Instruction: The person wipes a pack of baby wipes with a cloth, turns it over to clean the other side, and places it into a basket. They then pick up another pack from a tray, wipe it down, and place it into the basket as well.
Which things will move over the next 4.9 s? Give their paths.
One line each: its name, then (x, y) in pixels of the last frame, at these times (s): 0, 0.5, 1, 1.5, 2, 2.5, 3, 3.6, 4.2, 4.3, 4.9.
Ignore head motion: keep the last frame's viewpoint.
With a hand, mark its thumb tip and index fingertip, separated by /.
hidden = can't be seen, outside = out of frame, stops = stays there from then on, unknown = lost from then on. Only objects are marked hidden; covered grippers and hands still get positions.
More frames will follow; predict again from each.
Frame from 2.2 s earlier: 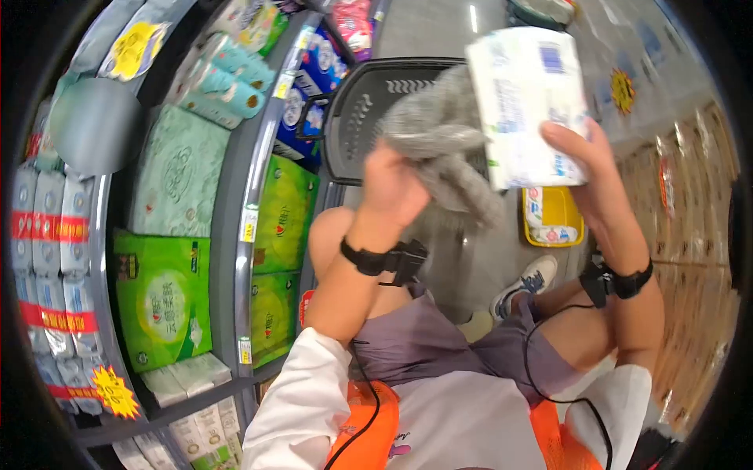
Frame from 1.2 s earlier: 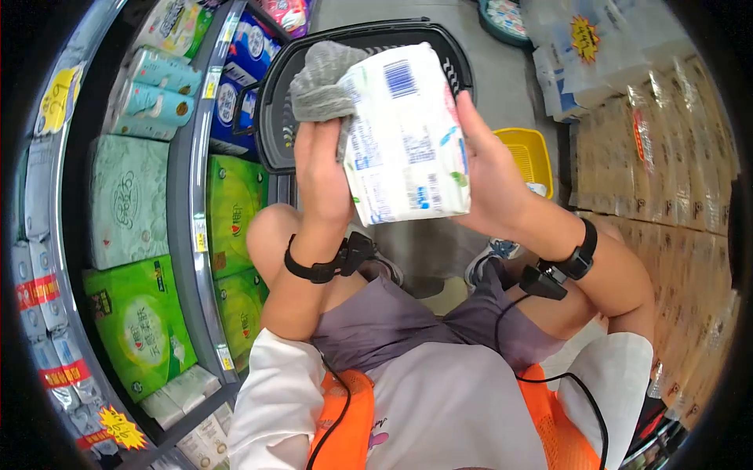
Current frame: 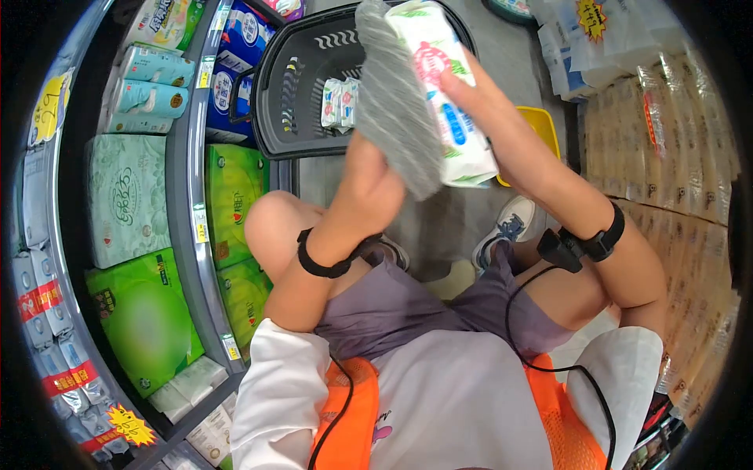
gray striped cloth: (394, 103) (369, 114) (400, 123) (358, 107) (344, 110) (313, 101) (384, 104) (384, 111) (357, 106) (336, 103) (291, 106)
white baby wipes pack: (445, 94) (418, 115) (424, 92) (412, 113) (407, 123) (385, 128) (461, 87) (455, 95) (442, 97) (424, 114) (403, 130)
left hand: (419, 146)/(420, 99) (393, 122)/(391, 80) (413, 124)/(415, 95) (365, 100)/(368, 72) (346, 105)/(351, 80) (330, 93)/(357, 78) (407, 121)/(402, 83) (415, 137)/(406, 107) (382, 109)/(365, 78) (356, 101)/(343, 75) (288, 85)/(283, 58)
right hand: (445, 78)/(429, 40) (419, 117)/(419, 49) (427, 116)/(444, 41) (418, 147)/(412, 51) (415, 157)/(401, 62) (397, 124)/(388, 132) (467, 45)/(439, 54) (453, 56)/(430, 67) (433, 63)/(418, 75) (417, 83)/(410, 90) (406, 129)/(416, 96)

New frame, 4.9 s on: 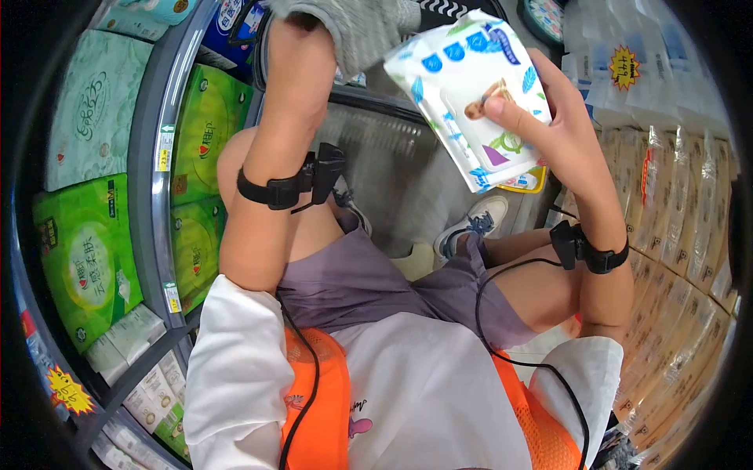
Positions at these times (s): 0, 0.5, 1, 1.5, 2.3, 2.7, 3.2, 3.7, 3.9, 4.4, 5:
gray striped cloth: (353, 26) (431, 86) (439, 160) (438, 87) (477, 64) (473, 64) (487, 97) (490, 110) (456, 100) (494, 112) (470, 68)
white baby wipes pack: (473, 100) (491, 147) (503, 208) (499, 171) (544, 63) (550, 79) (536, 79) (550, 81) (556, 80) (568, 76) (547, 80)
left hand: (364, 1)/outside (432, 82)/(448, 44) (450, 164)/(484, 137) (441, 97)/(468, 70) (485, 106)/(484, 28) (457, 96)/(476, 57) (504, 136)/(492, 50) (504, 121)/(488, 46) (470, 113)/(464, 60) (516, 135)/(493, 40) (475, 112)/(473, 60)
right hand: (489, 100)/(490, 72) (496, 165)/(493, 114) (528, 223)/(495, 167) (541, 183)/(491, 124) (587, 40)/(533, 12) (606, 49)/(540, 12) (578, 59)/(531, 33) (582, 46)/(536, 29) (602, 47)/(561, 24) (594, 54)/(569, 29) (554, 58)/(558, 31)

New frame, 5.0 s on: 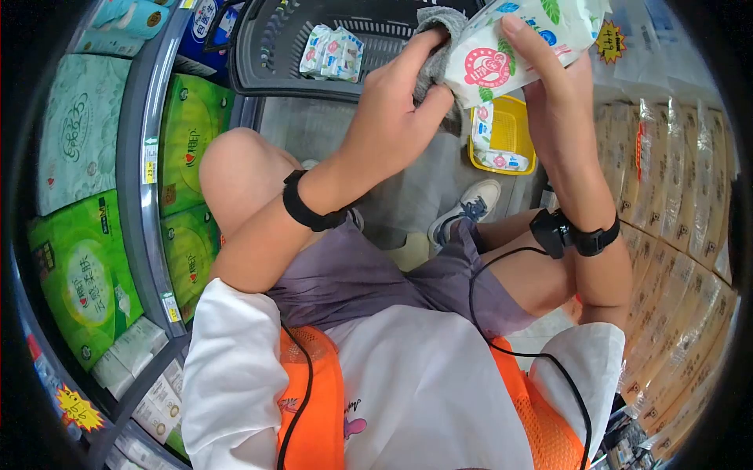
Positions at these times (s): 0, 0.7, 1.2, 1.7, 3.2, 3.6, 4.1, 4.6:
gray striped cloth: (438, 47) (432, 42) (447, 131) (441, 124) (435, 29) (390, 15) (442, 53) (492, 185)
white baby wipes pack: (518, 49) (497, 48) (491, 50) (496, 57) (502, 50) (472, 60) (507, 38) (401, 33)
left hand: (447, 92)/(441, 39) (434, 93)/(434, 48) (446, 106)/(462, 74) (442, 93)/(464, 79) (435, 80)/(445, 46) (392, 41)/(397, 7) (431, 88)/(444, 65) (457, 191)/(454, 186)
right hand: (522, 24)/outside (495, 30)/(502, 9) (515, 12)/outside (513, 6)/outside (512, 19)/(475, 19) (475, 32)/(452, 30) (524, 12)/(491, 6) (404, 14)/(403, 22)

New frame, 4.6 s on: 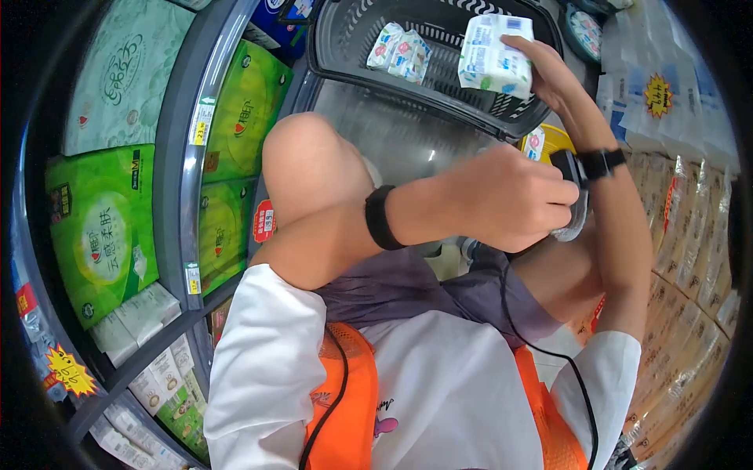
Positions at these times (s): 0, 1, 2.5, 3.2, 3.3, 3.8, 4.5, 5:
gray striped cloth: (572, 217) hidden hidden (594, 120) (608, 107) (603, 114) (605, 139) (599, 130)
white baby wipes pack: (495, 55) (447, 79) stops
white baby wipes pack: (533, 145) (533, 145) (561, 144) (689, 181) (711, 199) (693, 176) (669, 165) (661, 152)

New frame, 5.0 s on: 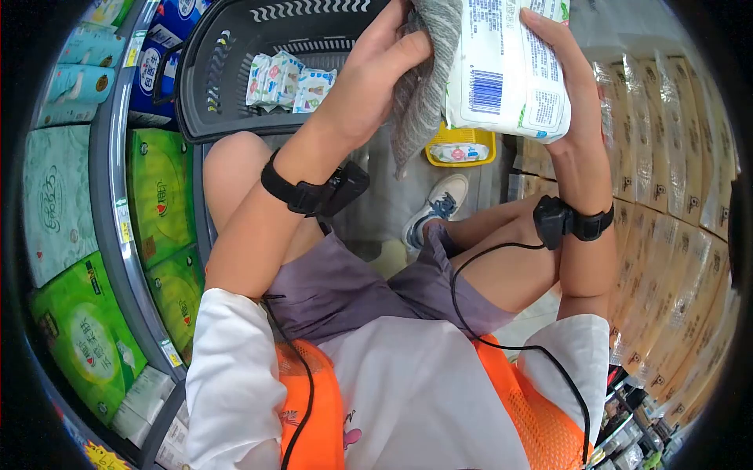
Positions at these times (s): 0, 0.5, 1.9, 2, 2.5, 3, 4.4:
gray striped cloth: (424, 82) (398, 86) (369, 98) (370, 90) (288, 49) (267, 65) (311, 68)
white baby wipes pack: (508, 65) (442, 61) (266, 65) (258, 71) (258, 108) (285, 89) (363, 42)
left hand: (440, 23)/outside (392, 41)/(407, 18) (344, 70)/(370, 44) (324, 58)/(367, 36) (332, 78)/(362, 49) (315, 83)/(351, 47) (328, 63)/(320, 13)
right hand: (533, 16)/outside (458, 24)/(442, 22) (392, 66)/outside (396, 79)/outside (375, 109)/(373, 0) (477, 6)/outside (471, 4)/(444, 6)

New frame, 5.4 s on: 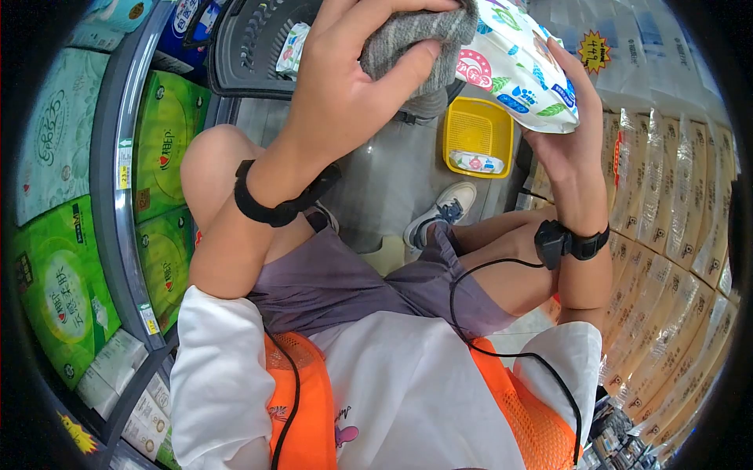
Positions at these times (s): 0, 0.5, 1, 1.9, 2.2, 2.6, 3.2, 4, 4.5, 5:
gray striped cloth: (418, 49) (413, 60) (412, 63) (405, 65) (401, 52) (408, 70) (405, 64) (399, 59) stops
white baby wipes pack: (518, 65) (511, 65) (509, 69) (502, 67) (492, 68) stops
left hand: (438, 48)/(445, 9) (441, 56)/(422, 24) (424, 52)/(416, 21) (415, 51)/(410, 22) (407, 54)/(405, 23) (412, 52)/(409, 21) (416, 57)/(411, 23) (417, 58)/(407, 27) (405, 56)/(407, 26) (411, 58)/(410, 24)

